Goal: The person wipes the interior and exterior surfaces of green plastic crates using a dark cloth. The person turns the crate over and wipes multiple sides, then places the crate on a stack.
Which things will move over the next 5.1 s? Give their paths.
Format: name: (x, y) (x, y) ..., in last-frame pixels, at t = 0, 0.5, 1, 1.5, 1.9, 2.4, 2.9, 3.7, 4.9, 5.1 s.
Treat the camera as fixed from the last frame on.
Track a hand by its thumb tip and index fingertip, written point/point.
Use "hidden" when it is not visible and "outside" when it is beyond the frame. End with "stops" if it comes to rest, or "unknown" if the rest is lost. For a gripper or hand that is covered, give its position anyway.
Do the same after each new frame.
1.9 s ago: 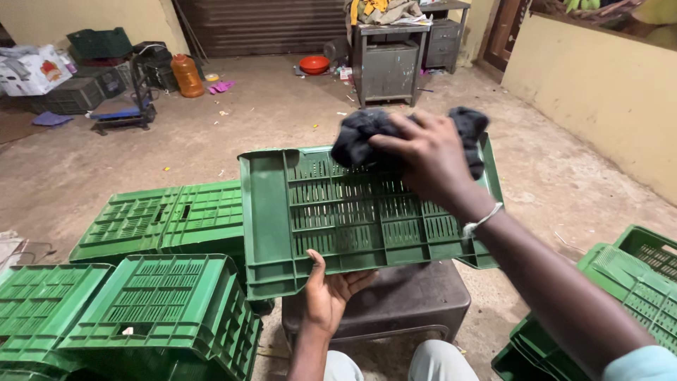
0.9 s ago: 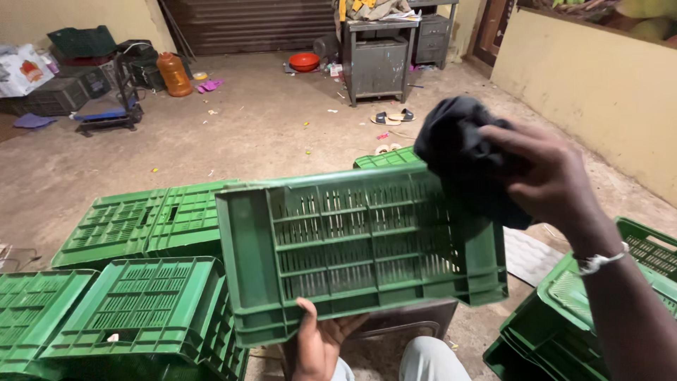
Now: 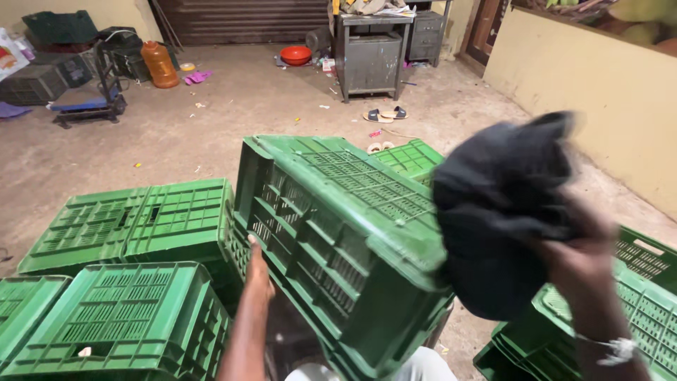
green plastic crate: (344, 246) (350, 235) (354, 243) (366, 245) (356, 242) (361, 216) (348, 202) (347, 199) (351, 197) (355, 198)
dark cloth: (502, 212) (396, 243) (391, 233) (396, 231) (398, 227) (376, 168) (356, 187) (356, 182) (425, 167) (373, 194)
left hand: (250, 234)/(271, 243) (278, 231)/(281, 226) (314, 368)/(315, 365) (314, 352)/(338, 338) (323, 351)/(341, 334) (299, 272)/(316, 256) (283, 264)/(304, 251) (283, 258)/(306, 248) (273, 254)/(302, 240) (275, 256)/(311, 238)
right hand: (524, 238)/(529, 192) (403, 231)/(408, 196) (401, 219)/(411, 189) (406, 218)/(416, 186) (406, 212)/(417, 185) (392, 178)/(397, 129) (359, 207)/(370, 160) (367, 204)/(374, 161) (449, 180)/(439, 149) (373, 211)/(368, 189)

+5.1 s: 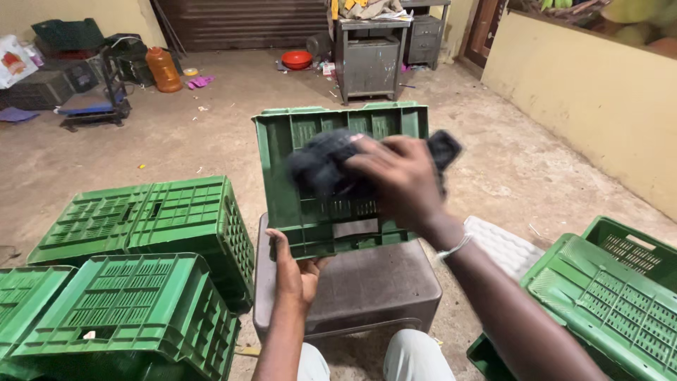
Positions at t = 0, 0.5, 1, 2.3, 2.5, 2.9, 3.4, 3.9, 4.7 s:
green plastic crate: (344, 180) (340, 186) (347, 185) (359, 184) (362, 190) (356, 189) (360, 183) (345, 194) (329, 182)
dark cloth: (354, 167) (361, 134) (360, 112) (320, 241) (320, 161) (324, 241) (352, 259) (410, 245) (413, 237)
left hand: (269, 232)/(302, 219) (271, 237)/(298, 225) (275, 237)/(305, 224) (292, 239)/(312, 222) (292, 247)/(320, 230) (285, 247)/(310, 228) (275, 256)/(319, 233) (254, 259)/(298, 234) (242, 254)/(291, 224)
right hand: (355, 184)/(349, 162) (360, 157)/(344, 132) (369, 139)/(359, 107) (317, 243)/(316, 206) (320, 173)/(318, 129) (340, 266)/(330, 238) (357, 279)/(347, 268) (418, 262)/(414, 247) (416, 261)/(420, 241)

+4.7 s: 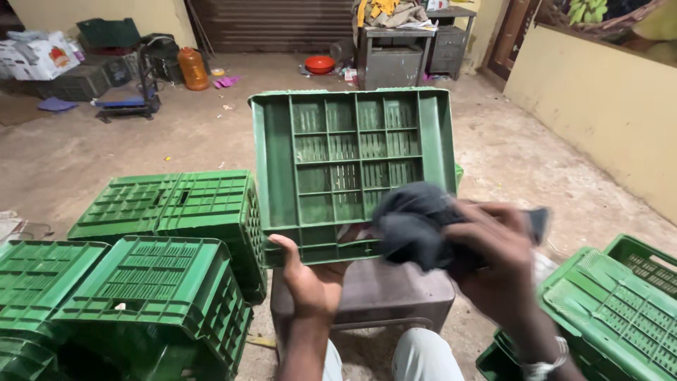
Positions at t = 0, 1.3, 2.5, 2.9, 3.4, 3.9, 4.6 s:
green plastic crate: (354, 175) (350, 181) (350, 178) (347, 179) (351, 186) (364, 186) (354, 200)
dark cloth: (434, 228) (441, 167) (436, 229) (450, 147) (459, 155) (417, 217) (440, 139)
left hand: (271, 235)/(316, 212) (275, 235)/(322, 214) (277, 231)/(323, 213) (274, 234)/(318, 215) (277, 232)/(326, 223) (287, 241)/(330, 226) (282, 255)/(328, 237)
right hand: (435, 251)/(441, 231) (437, 166)/(459, 139) (435, 231)/(459, 194) (448, 146)/(468, 111) (450, 152)/(474, 117) (412, 249)/(414, 221) (446, 160)/(442, 135)

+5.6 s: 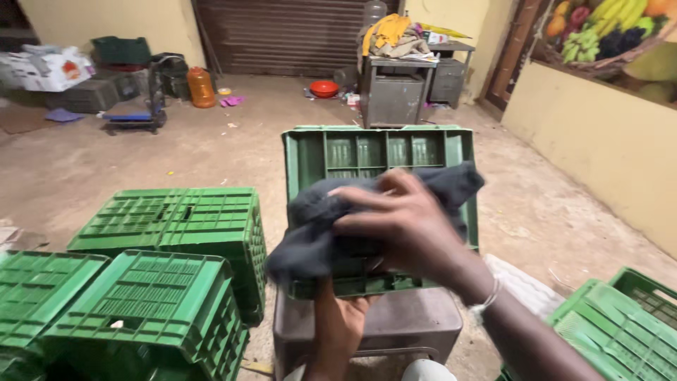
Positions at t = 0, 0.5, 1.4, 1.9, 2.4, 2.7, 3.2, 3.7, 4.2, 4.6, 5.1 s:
green plastic crate: (379, 206) (370, 196) (376, 195) (380, 201) (370, 204) (376, 210) (377, 212) (381, 204) (372, 207) (370, 225) (374, 269)
dark cloth: (354, 224) (433, 237) (431, 268) (282, 278) (488, 257) (399, 270) (444, 176) (310, 236) (417, 183) (326, 281) (554, 252)
left hand: (315, 265)/(343, 247) (292, 249)/(340, 236) (261, 271)/(319, 229) (300, 288)/(304, 263) (250, 280)/(305, 225) (254, 288)/(315, 235) (258, 288)/(310, 234) (261, 286)/(312, 238) (254, 283)/(308, 232) (242, 280)/(295, 243) (248, 258)/(282, 257)
right hand: (376, 250)/(352, 226) (454, 265)/(423, 239) (444, 301)/(431, 274) (313, 307)/(277, 279) (486, 266)/(478, 232) (409, 275)/(401, 237) (445, 163)/(457, 138) (323, 222)/(320, 183) (422, 165)/(435, 136) (348, 284)/(326, 240) (582, 277)/(613, 225)

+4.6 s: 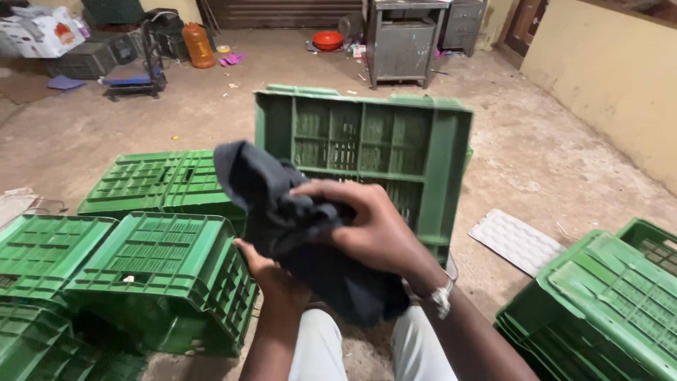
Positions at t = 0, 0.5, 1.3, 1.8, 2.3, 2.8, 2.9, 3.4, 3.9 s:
green plastic crate: (358, 180) (370, 225) (379, 183) (386, 184) (387, 187) (378, 185) (376, 181) (380, 166) (381, 165)
dark cloth: (301, 233) (539, 197) (412, 163) (407, 167) (412, 161) (415, 100) (411, 96) (393, 91) (276, 120)
left hand: (232, 238)/(284, 201) (245, 219)/(279, 217) (301, 184)/(286, 171) (334, 219)/(325, 186) (325, 217)/(322, 181) (290, 132)/(275, 115) (278, 124)/(262, 110) (253, 109)/(258, 104) (258, 104)/(280, 98)
right hand: (324, 235)/(300, 193) (565, 220)/(603, 165) (423, 143)/(431, 135) (415, 142)/(421, 138) (421, 136)/(423, 129) (421, 77)/(429, 65) (417, 73)/(426, 60) (385, 84)/(405, 64) (270, 106)/(285, 69)

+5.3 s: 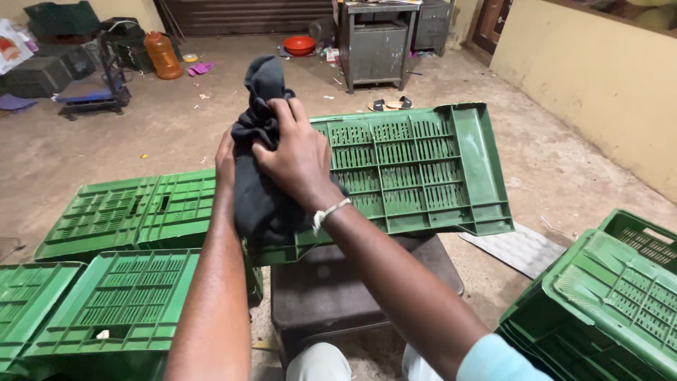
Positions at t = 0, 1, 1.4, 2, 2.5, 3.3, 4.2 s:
dark cloth: (264, 159) (276, 183) (406, 198) (351, 214) (481, 148) (487, 159) (503, 167)
left hand: (235, 136)/(243, 123) (237, 127)/(243, 119) (239, 128)/(243, 122) (238, 130)/(239, 121) (238, 123)/(231, 116) (239, 125)/(234, 124) (245, 125)/(239, 128)
right hand: (253, 145)/(275, 103) (264, 187)/(284, 141) (392, 202)/(401, 168) (338, 218)/(344, 172) (471, 133)/(497, 105) (477, 145)/(490, 116) (492, 151)/(490, 124)

